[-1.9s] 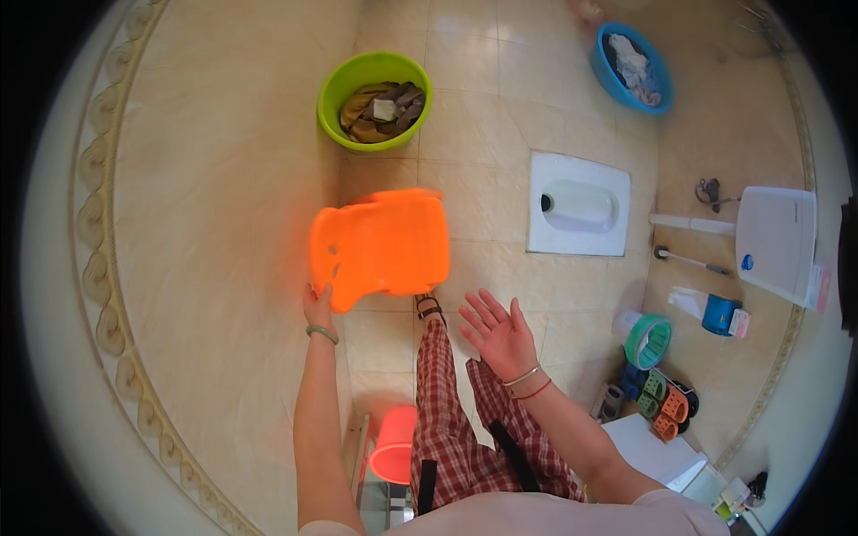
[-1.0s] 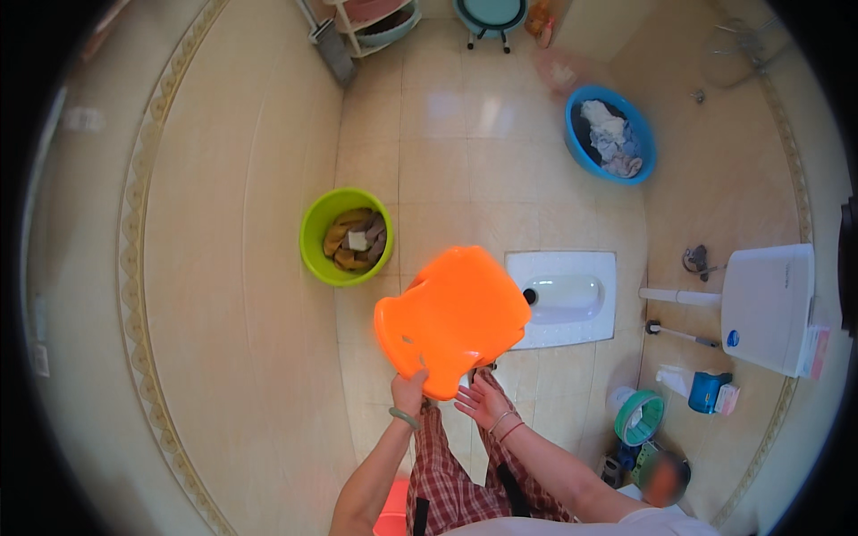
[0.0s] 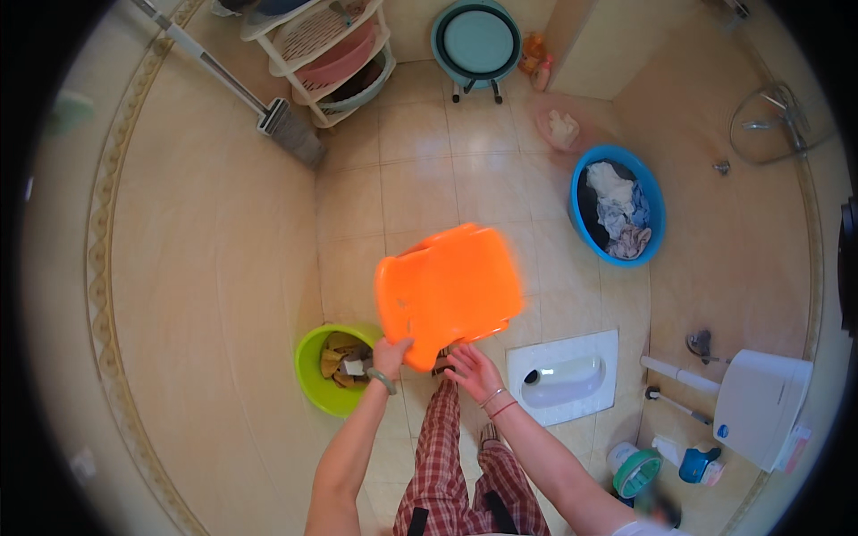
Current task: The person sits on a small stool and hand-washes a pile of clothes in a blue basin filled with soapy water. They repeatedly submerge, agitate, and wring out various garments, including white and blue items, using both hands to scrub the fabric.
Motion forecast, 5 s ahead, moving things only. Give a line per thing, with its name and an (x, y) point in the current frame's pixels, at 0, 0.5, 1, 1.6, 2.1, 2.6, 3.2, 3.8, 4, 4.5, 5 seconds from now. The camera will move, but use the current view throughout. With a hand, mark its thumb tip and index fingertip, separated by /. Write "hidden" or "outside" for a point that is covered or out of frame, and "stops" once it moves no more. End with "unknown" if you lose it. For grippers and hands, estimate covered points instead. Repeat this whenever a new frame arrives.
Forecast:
small orange plastic chair: (450, 288) (416, 273) (418, 276) (418, 296) stops
pink plastic basin: (338, 59) (338, 59) (338, 59) (338, 59) (349, 53) (367, 134) (363, 200) (352, 201) stops
lime green bucket: (341, 368) (341, 368) (341, 368) (341, 368) (341, 368) (341, 368) (352, 384) (318, 368) (283, 340) (335, 215) (402, 180)
bundle of mustard and taupe clothes: (347, 360) (347, 360) (347, 360) (347, 360) (347, 360) (347, 360) (360, 385) (328, 362) (297, 336) (372, 202) (379, 204)
left hand: (410, 338)/(409, 334) (368, 308)/(368, 305) (372, 314)/(370, 312) (364, 379)/(357, 381) (452, 421)/(452, 422) (387, 397)/(403, 398) (392, 396)/(393, 393) (345, 414)/(342, 417) (314, 405)/(308, 404) (366, 282)/(380, 276) (445, 345)/(450, 337)
right hand: (473, 347)/(461, 347) (467, 318)/(456, 317) (445, 290)/(438, 297) (366, 91)/(371, 99) (350, 45)/(355, 52) (402, 162)/(401, 161) (401, 208)/(401, 209) (331, 266)/(300, 277) (315, 303)/(299, 313) (328, 202)/(330, 201) (343, 198)/(351, 199)

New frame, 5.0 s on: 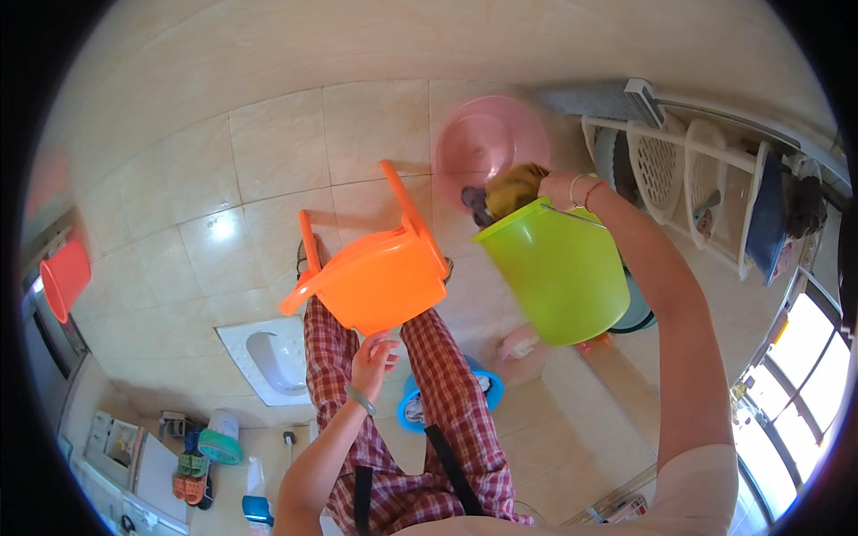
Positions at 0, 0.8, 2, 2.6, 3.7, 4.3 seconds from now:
lime green bucket: (556, 268) (554, 271) (533, 274) stops
bundle of mustard and taupe clothes: (504, 193) (509, 148) stops
left hand: (386, 342)/(389, 334) (445, 278)/(444, 273) (550, 405)/(548, 398) (638, 452)/(632, 447) (638, 378)/(638, 373) (652, 405)/(646, 383)
right hand: (557, 204)/(549, 206) (555, 326)/(550, 321) (545, 398)/(549, 391) (591, 506)/(581, 503) (566, 489)/(553, 500) (512, 515)/(498, 524)

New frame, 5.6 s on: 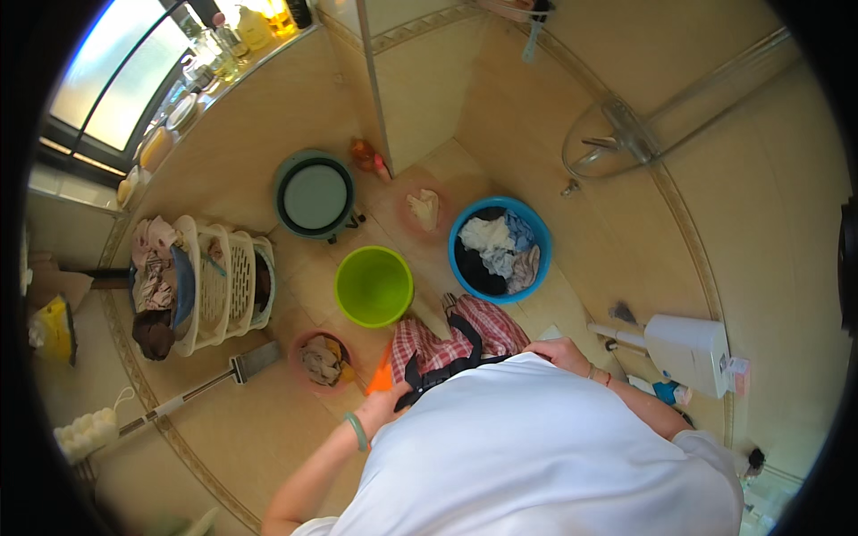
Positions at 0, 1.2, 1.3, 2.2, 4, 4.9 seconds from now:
small orange plastic chair: (382, 373) (382, 373) (382, 373) (382, 373) (382, 373) (444, 375)
left hand: (415, 406)/(412, 386) (552, 367)/(551, 361) (562, 361)/(540, 372) (537, 411)/(525, 407) (394, 419)/(402, 426) (393, 434)/(404, 441)
right hand: (531, 362)/(525, 356) (572, 372)/(575, 366) (567, 378)/(570, 371) (522, 415)/(518, 416) (538, 403)/(538, 415) (533, 454)/(508, 458)

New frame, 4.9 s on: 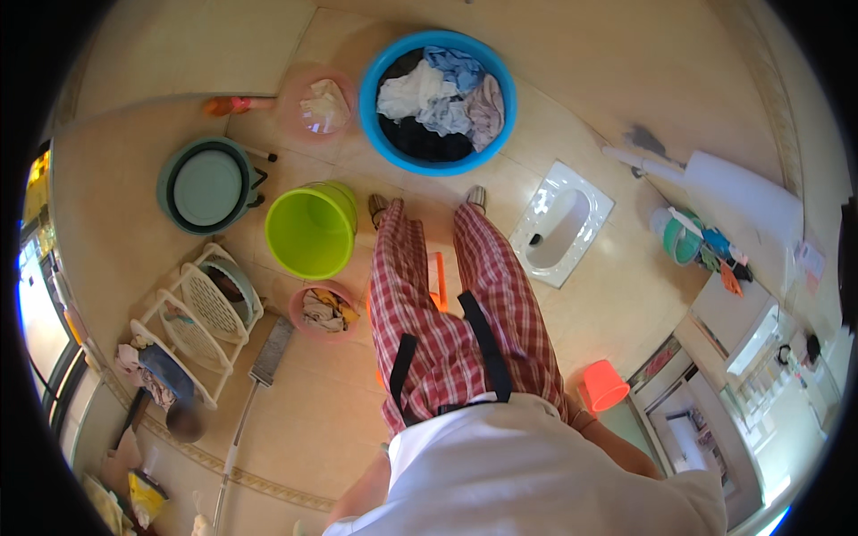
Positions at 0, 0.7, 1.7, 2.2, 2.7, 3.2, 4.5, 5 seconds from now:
small orange plastic chair: (437, 288) (423, 332) (423, 332) (423, 332) (423, 332) (423, 332) (405, 333) (395, 300)
lime green bucket: (311, 230) (304, 220) (566, 180) (555, 165) (547, 159) stops
teal collapsible basin: (206, 186) (206, 186) (206, 186) (206, 186) (206, 186) (208, 177) (238, 143) (238, 143)
left hand: (398, 396)/(416, 392) (325, 272)/(334, 270) (425, 218)/(425, 209) (331, 190)/(331, 185) (204, 240)/(215, 248) (210, 227)/(222, 220) (300, 267)/(308, 270) (343, 178)/(350, 174)
right hand: (559, 374)/(531, 381) (336, 221)/(343, 205) (552, 222)/(551, 216) (541, 198)/(528, 196) (295, 165)/(302, 160) (248, 151)/(252, 134) (415, 318)/(416, 311) (405, 300)/(408, 298)

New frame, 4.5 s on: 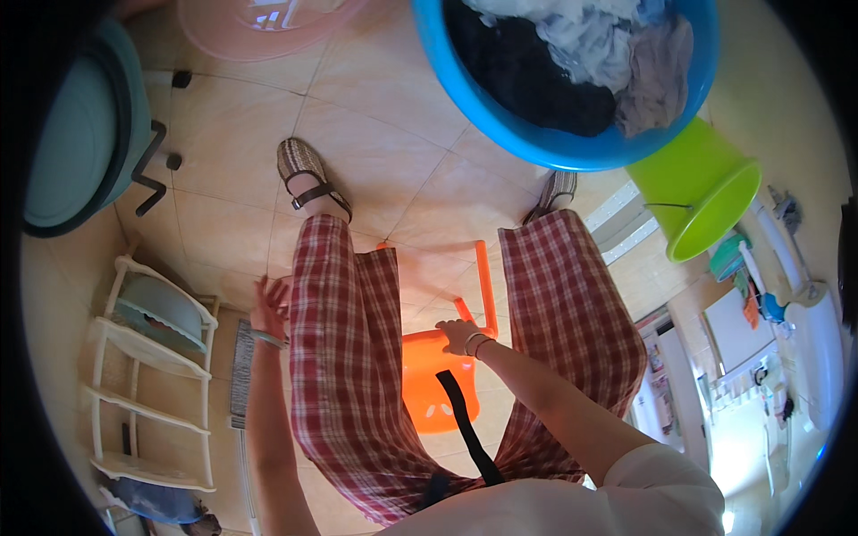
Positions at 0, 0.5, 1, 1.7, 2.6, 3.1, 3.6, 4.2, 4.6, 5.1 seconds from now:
small orange plastic chair: (434, 375) (427, 349) (427, 306) (461, 275) stops
large blue basin: (568, 67) (568, 67) (568, 67) (594, 33) (580, 55) stops
white garment: (563, 20) (563, 20) (563, 20) outside (543, 5) (543, 5) (543, 5) (543, 5) (543, 5) outside
pale lavender garment: (657, 74) (657, 74) (657, 74) (653, 81) (641, 105) stops
black garment: (530, 78) (530, 78) (530, 78) (535, 83) (519, 108) stops
left hand: (253, 283)/(267, 275) (377, 272)/(387, 208) (512, 109)/(515, 68) (505, 155)/(518, 114) (457, 317)/(459, 307) (397, 346)/(397, 338) (563, 345)/(575, 325) (514, 369)/(515, 363) (608, 185)/(618, 166) (564, 20)/outside
right hand: (443, 343)/(441, 328) (433, 326)/(435, 317) (432, 313)/(433, 303) (542, 119)/(529, 108) (492, 180)/(489, 174) (403, 324)/(399, 309) (620, 349)/(629, 352) (532, 355)/(534, 347) (641, 211)/(650, 187) (573, 43)/(599, 8)

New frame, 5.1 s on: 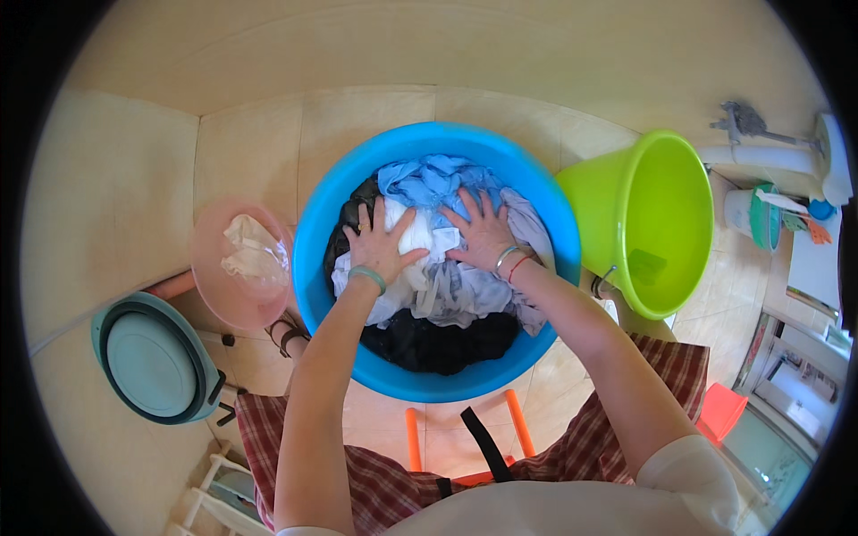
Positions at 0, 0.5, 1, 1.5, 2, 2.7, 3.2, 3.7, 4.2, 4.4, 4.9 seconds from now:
white garment: (402, 248) (405, 270) (434, 332) (447, 330) (448, 333) (439, 353) stops
light blue garment: (432, 182) (425, 191) (477, 296) (477, 289) (476, 273) (483, 321) stops
pale lavender garment: (530, 248) (530, 248) (533, 306) (529, 303) (528, 295) (539, 322) stops
dark olive garment: (351, 221) (349, 262) (390, 334) (387, 350) (377, 335) (391, 334) (355, 316) stops
black garment: (437, 342) (437, 342) (447, 371) (469, 372) hidden hidden hidden hidden hidden hidden hidden
beige-pink garment: hidden hidden (426, 262) (426, 262) (426, 262) (442, 242) (403, 269) (347, 431) (383, 249) (392, 250) (402, 254)
left hand: (425, 253)/(411, 213) (417, 247)/(402, 228) (437, 355)/(423, 341) (450, 372)/(449, 349) (456, 357)/(453, 334) (424, 275)/(414, 268) (399, 258)/(404, 251) (387, 246)/(436, 221) (378, 246)/(359, 246) (407, 248)/(393, 227) (427, 225)/(440, 218)
right hand: (451, 258)/(445, 212) (447, 229)/(455, 212) (472, 346)/(481, 322) (469, 354)/(479, 336) (473, 342)/(479, 324) (482, 266)/(492, 264) (441, 239)/(449, 229) (501, 254)/(484, 247) (450, 220)/(457, 188) (426, 256)/(425, 235) (404, 302)/(400, 292)

